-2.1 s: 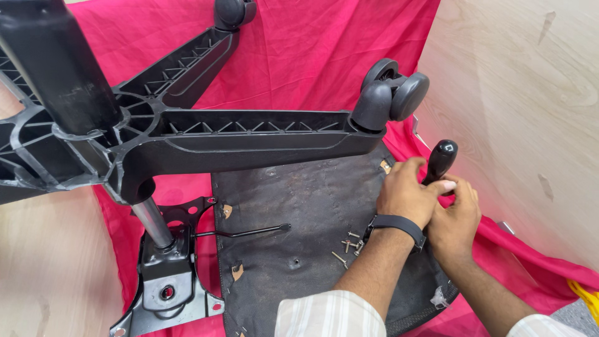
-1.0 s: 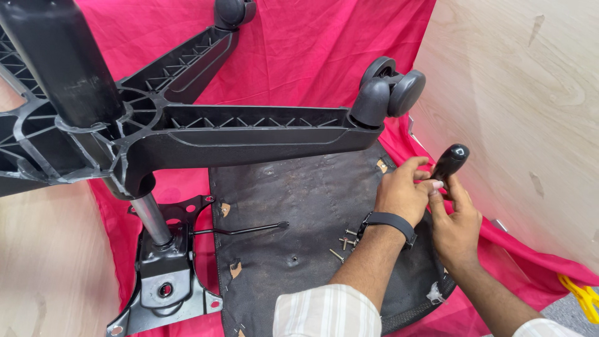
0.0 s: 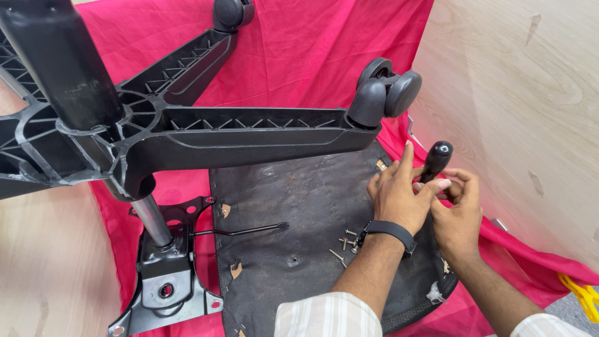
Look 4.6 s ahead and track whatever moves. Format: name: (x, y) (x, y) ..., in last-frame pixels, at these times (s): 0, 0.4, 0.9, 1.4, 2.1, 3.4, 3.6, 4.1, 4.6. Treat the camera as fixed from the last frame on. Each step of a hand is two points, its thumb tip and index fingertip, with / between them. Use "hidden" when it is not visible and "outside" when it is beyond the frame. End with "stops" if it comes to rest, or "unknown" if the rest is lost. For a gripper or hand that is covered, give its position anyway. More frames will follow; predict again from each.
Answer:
black-handled screwdriver: (434, 163) (446, 173) (448, 174) (438, 171) (428, 166) (429, 162) (439, 161) (442, 166) (437, 168)
left hand: (450, 184)/(406, 144) (443, 193)/(416, 158) (441, 192)/(427, 162) (432, 187)/(424, 153) (424, 186)/(415, 144) (432, 174)/(422, 158) (437, 177)/(421, 156) (433, 174)/(430, 168) (448, 183)/(430, 162)
right hand: (428, 190)/(443, 174) (428, 191)/(443, 189) (425, 194)/(440, 165) (418, 198)/(433, 170) (416, 194)/(422, 170) (420, 191)/(422, 171) (421, 187)/(432, 175) (420, 191)/(426, 169) (424, 191)/(437, 179)

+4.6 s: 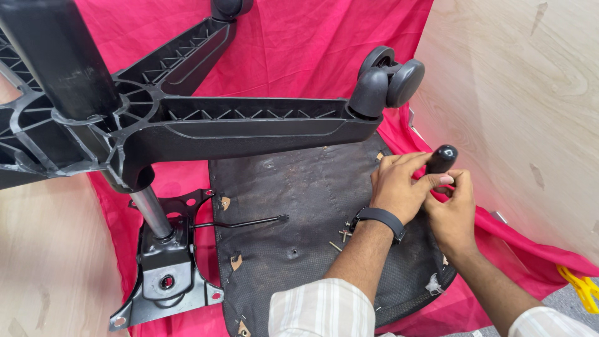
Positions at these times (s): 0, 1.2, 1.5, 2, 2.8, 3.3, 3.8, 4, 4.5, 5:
black-handled screwdriver: (439, 164) (431, 156) (429, 160) (439, 163) (437, 169) (427, 164) (427, 156) (427, 155) (430, 162) (438, 164)
left hand: (450, 179)/(432, 157) (436, 169)/(422, 158) (441, 178)/(419, 164) (441, 180)/(420, 160) (449, 181)/(428, 163) (438, 181)/(417, 159) (427, 171)/(415, 153) (443, 178)/(418, 153) (452, 175)/(428, 163) (443, 176)/(434, 152)
right hand: (425, 187)/(439, 175) (422, 184)/(424, 168) (422, 186)/(429, 176) (422, 187)/(430, 180) (422, 190)/(439, 179) (417, 184)/(429, 173) (423, 181)/(430, 175) (425, 181)/(431, 173) (422, 189)/(428, 176) (428, 192)/(432, 182)

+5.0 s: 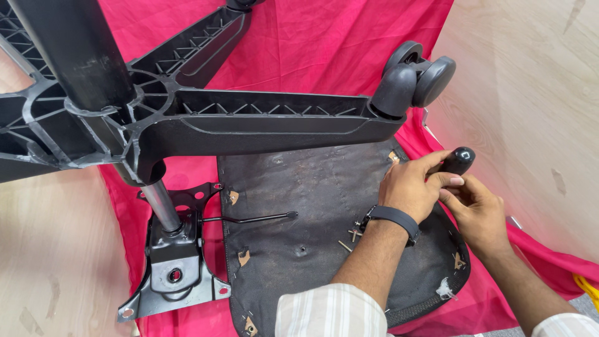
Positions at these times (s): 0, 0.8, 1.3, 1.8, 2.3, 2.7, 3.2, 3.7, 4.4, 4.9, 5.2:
black-handled screwdriver: (455, 165) (458, 156) (452, 150) (458, 154) (462, 159) (446, 149) (388, 208) (382, 231) (381, 227) (371, 228) (369, 227)
silver screw: hidden hidden hidden hidden hidden hidden (341, 257) (343, 250) (226, 249) stops
left hand: (462, 177)/(452, 151) (478, 162)/(457, 150) (457, 161)/(434, 135) (468, 170)/(443, 156) (440, 178)/(440, 159) (345, 217)/(343, 209) (343, 262)/(328, 239) (342, 252)/(345, 243) (230, 247)/(227, 235) (242, 251)/(240, 246) (243, 250)/(237, 245)
right hand: (443, 192)/(447, 182) (441, 186)/(455, 177) (436, 184)/(448, 177) (440, 186)/(450, 178) (437, 179)/(452, 180) (414, 163)/(426, 164) (367, 201)/(367, 181) (362, 222)/(363, 201) (360, 214)/(364, 195) (350, 216)/(354, 197) (348, 217)/(352, 198)

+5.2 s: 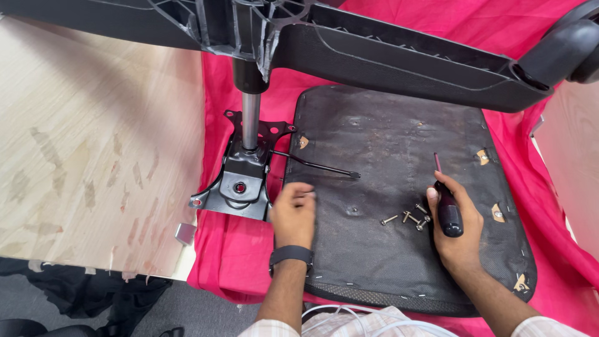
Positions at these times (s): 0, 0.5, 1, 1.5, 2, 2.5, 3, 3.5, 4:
black-handled screwdriver: (447, 209) (447, 208) (447, 207) (449, 211) (446, 210) (444, 204) (367, 156) (331, 147) (326, 147)
left hand: (314, 194)/(310, 187) (299, 187)/(298, 180) (300, 189)/(296, 187) (304, 192)/(300, 188) (303, 192)/(299, 186) (302, 190)/(297, 188) (296, 196)/(290, 184) (298, 195)/(293, 190) (295, 195)/(291, 193)
right hand: (429, 192)/(437, 177) (428, 192)/(436, 177) (428, 192)/(437, 177) (428, 193)/(437, 176) (423, 194)/(433, 177) (414, 196)/(426, 177) (342, 166)/(345, 159) (308, 165)/(315, 160) (303, 166)/(312, 160)

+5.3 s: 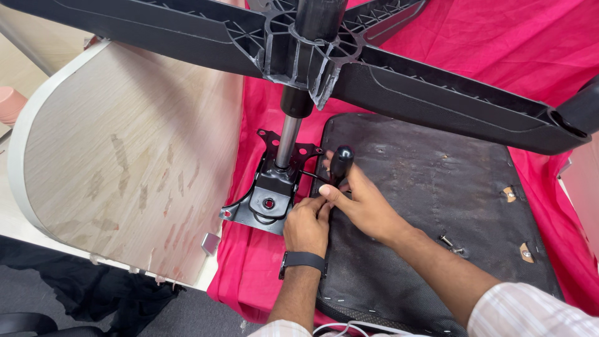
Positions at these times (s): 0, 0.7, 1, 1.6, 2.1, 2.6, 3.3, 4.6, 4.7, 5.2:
black-handled screwdriver: (339, 168) (340, 164) (325, 167) (328, 174) (323, 171) (328, 172) (337, 170) (337, 168) (329, 165) (340, 171)
right hand: (324, 187)/(331, 157) (323, 185)/(329, 166) (324, 190)/(323, 169) (328, 195)/(321, 178) (324, 197)/(322, 174) (316, 197)/(329, 178) (317, 197)/(328, 175) (318, 195)/(326, 170) (321, 192)/(323, 162) (321, 194)/(332, 176)

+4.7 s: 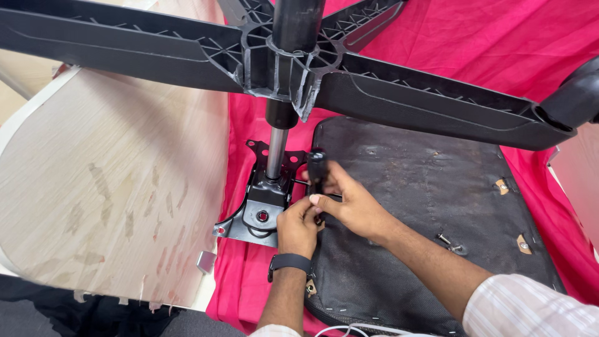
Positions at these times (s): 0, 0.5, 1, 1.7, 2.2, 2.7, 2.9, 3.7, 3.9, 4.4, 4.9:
black-handled screwdriver: (316, 171) (328, 176) (316, 177) (319, 176) (319, 181) (318, 179) (303, 176) (315, 181) (318, 183) (326, 183) (318, 176)
left hand: (317, 205)/(321, 202) (324, 207)/(320, 204) (320, 203)/(313, 194) (315, 202)/(310, 189) (323, 207)/(307, 191) (325, 205)/(307, 190) (308, 201)/(305, 188) (320, 201)/(306, 186) (321, 201)/(307, 192) (327, 205)/(313, 193) (321, 203)/(309, 188)
right hand: (311, 199)/(310, 168) (311, 201)/(321, 182) (306, 203)/(313, 180) (307, 206)/(314, 175) (309, 204)/(316, 173) (308, 201)/(314, 182) (310, 200)/(311, 168) (311, 201)/(312, 172) (310, 203)/(314, 176) (312, 203)/(319, 174) (316, 197)/(319, 169)

